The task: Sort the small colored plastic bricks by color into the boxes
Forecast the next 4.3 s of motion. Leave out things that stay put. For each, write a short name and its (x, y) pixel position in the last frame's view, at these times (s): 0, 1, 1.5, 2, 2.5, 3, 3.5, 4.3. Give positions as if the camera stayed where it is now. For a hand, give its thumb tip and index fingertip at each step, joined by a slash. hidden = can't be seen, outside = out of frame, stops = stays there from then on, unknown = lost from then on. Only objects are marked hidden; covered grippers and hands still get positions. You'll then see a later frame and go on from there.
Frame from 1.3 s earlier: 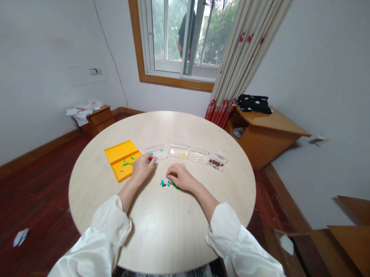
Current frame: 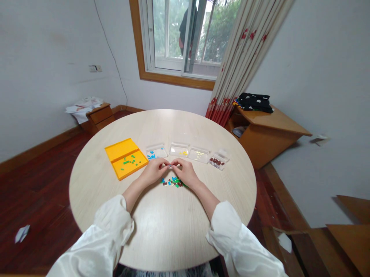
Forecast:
small blue brick: (169, 165) (153, 155) hidden hidden hidden hidden hidden hidden
small blue brick: (163, 181) (163, 181) (164, 180) (168, 174) (169, 166) (168, 164) (154, 156) hidden
left hand: (170, 166)/(170, 167) (153, 156)/(154, 157) (154, 157)/(155, 157) (162, 161)/(163, 163) (169, 169)/(169, 167) (166, 165)/(171, 165) (153, 156)/(154, 157) (158, 157)/(158, 159)
right hand: (172, 166)/(169, 166) (166, 182)/(161, 182) (165, 182)/(162, 183) (168, 172)/(168, 175) (171, 165)/(170, 170) (170, 166)/(169, 169) (168, 176)/(166, 177) (172, 168)/(168, 168)

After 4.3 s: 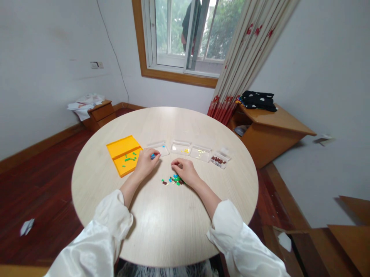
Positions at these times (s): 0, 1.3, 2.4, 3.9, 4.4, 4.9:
small blue brick: (172, 165) (170, 164) (155, 153) hidden hidden hidden
small blue brick: hidden hidden (175, 175) (167, 156) (157, 152) (157, 153)
left hand: (159, 155)/(160, 156) (168, 163)/(169, 164) (154, 152)/(153, 156) (165, 158)/(166, 158) (155, 153)/(156, 153) (156, 153)/(158, 151)
right hand: (173, 166)/(170, 166) (173, 166)/(173, 167) (176, 175)/(175, 177) (179, 165)/(178, 165) (180, 168)/(180, 170) (181, 162)/(179, 164)

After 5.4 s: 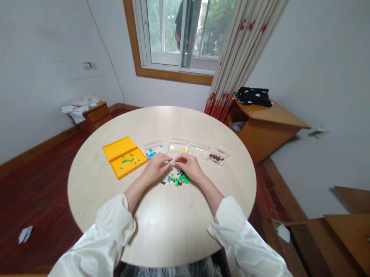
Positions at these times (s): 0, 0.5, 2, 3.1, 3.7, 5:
small blue brick: (173, 161) (169, 159) (155, 152) hidden hidden hidden
small blue brick: hidden hidden (173, 169) (172, 163) (151, 150) hidden
small blue brick: (169, 179) (169, 179) (169, 179) (169, 179) (169, 179) (171, 167)
left hand: (172, 164)/(174, 162) (167, 160)/(169, 161) (156, 152)/(158, 151) (173, 163)/(172, 169) (151, 150)/(151, 150) (156, 150)/(156, 156)
right hand: (174, 163)/(175, 163) (173, 164)/(172, 162) (173, 170)/(172, 171) (174, 162)/(172, 165) (174, 169)/(170, 172) (172, 169)/(170, 168)

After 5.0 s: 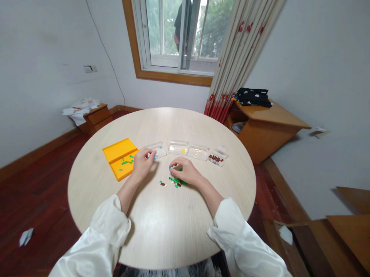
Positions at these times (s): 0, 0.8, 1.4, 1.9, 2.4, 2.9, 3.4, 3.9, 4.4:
small blue brick: (170, 168) (169, 164) (151, 152) (152, 152) hidden hidden hidden hidden hidden
small brown brick: (162, 184) (162, 184) (162, 184) (162, 184) (162, 179) (194, 146) (220, 152) (220, 151) hidden
left hand: (155, 152)/(155, 157) (171, 165)/(171, 169) (151, 153)/(151, 156) (152, 152)/(150, 155) (158, 156)/(159, 159) (172, 169)/(171, 172) (171, 172)/(179, 171) (172, 172)/(179, 172) (170, 169)/(175, 170)
right hand: (171, 170)/(169, 169) (171, 165)/(170, 165) (172, 166)/(170, 166) (163, 187)/(164, 183) (165, 180)/(164, 180) (196, 148)/(196, 151) (222, 155)/(221, 155) (222, 152)/(220, 151) (212, 148)/(210, 148)

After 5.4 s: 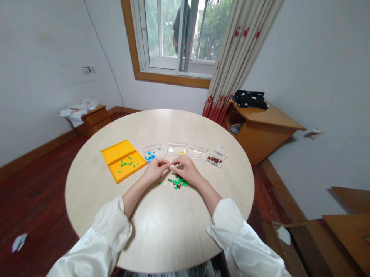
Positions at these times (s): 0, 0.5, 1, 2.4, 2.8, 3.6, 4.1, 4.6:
small cream brick: (170, 164) (174, 165) (199, 150) hidden hidden hidden hidden hidden
small cream brick: (165, 182) (165, 182) (165, 182) (169, 165) (172, 165) (199, 150) hidden hidden
small cream brick: hidden hidden hidden hidden hidden (172, 184) (171, 180) (167, 162)
left hand: (171, 165)/(169, 167) (171, 165)/(171, 168) (165, 172)/(165, 174) (171, 166)/(168, 166) (169, 164)/(168, 165) (171, 184)/(174, 186) (171, 178)/(172, 181) (170, 165)/(167, 166)
right hand: (171, 168)/(171, 167) (174, 164)/(174, 167) (200, 151)/(198, 149) (170, 167)/(170, 166) (172, 164)/(172, 166) (199, 150)/(198, 149) (197, 151)/(195, 150) (178, 159)/(176, 158)

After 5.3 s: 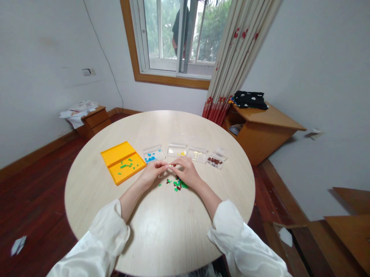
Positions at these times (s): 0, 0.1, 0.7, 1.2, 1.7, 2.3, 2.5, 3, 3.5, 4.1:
small cream brick: (169, 165) (169, 165) (191, 150) (197, 151) hidden hidden hidden hidden hidden hidden
small cream brick: hidden hidden hidden hidden (176, 171) (172, 170) (172, 171) (173, 168) (178, 166) (197, 153)
left hand: (171, 166)/(169, 169) (170, 166)/(170, 169) (169, 166)/(168, 170) (173, 169)/(179, 168) (174, 170)/(177, 171) (170, 171)/(173, 170) (170, 172)/(173, 174) (174, 168)/(172, 168) (172, 167)/(170, 166) (167, 174)/(167, 176)
right hand: (169, 167)/(169, 167) (169, 167)/(169, 168) (192, 151)/(192, 154) (198, 151)/(197, 152) (195, 154)/(193, 155) (182, 164)/(180, 166) (180, 167)/(178, 168) (174, 170)/(172, 170) (178, 164)/(178, 166) (198, 155)/(195, 152)

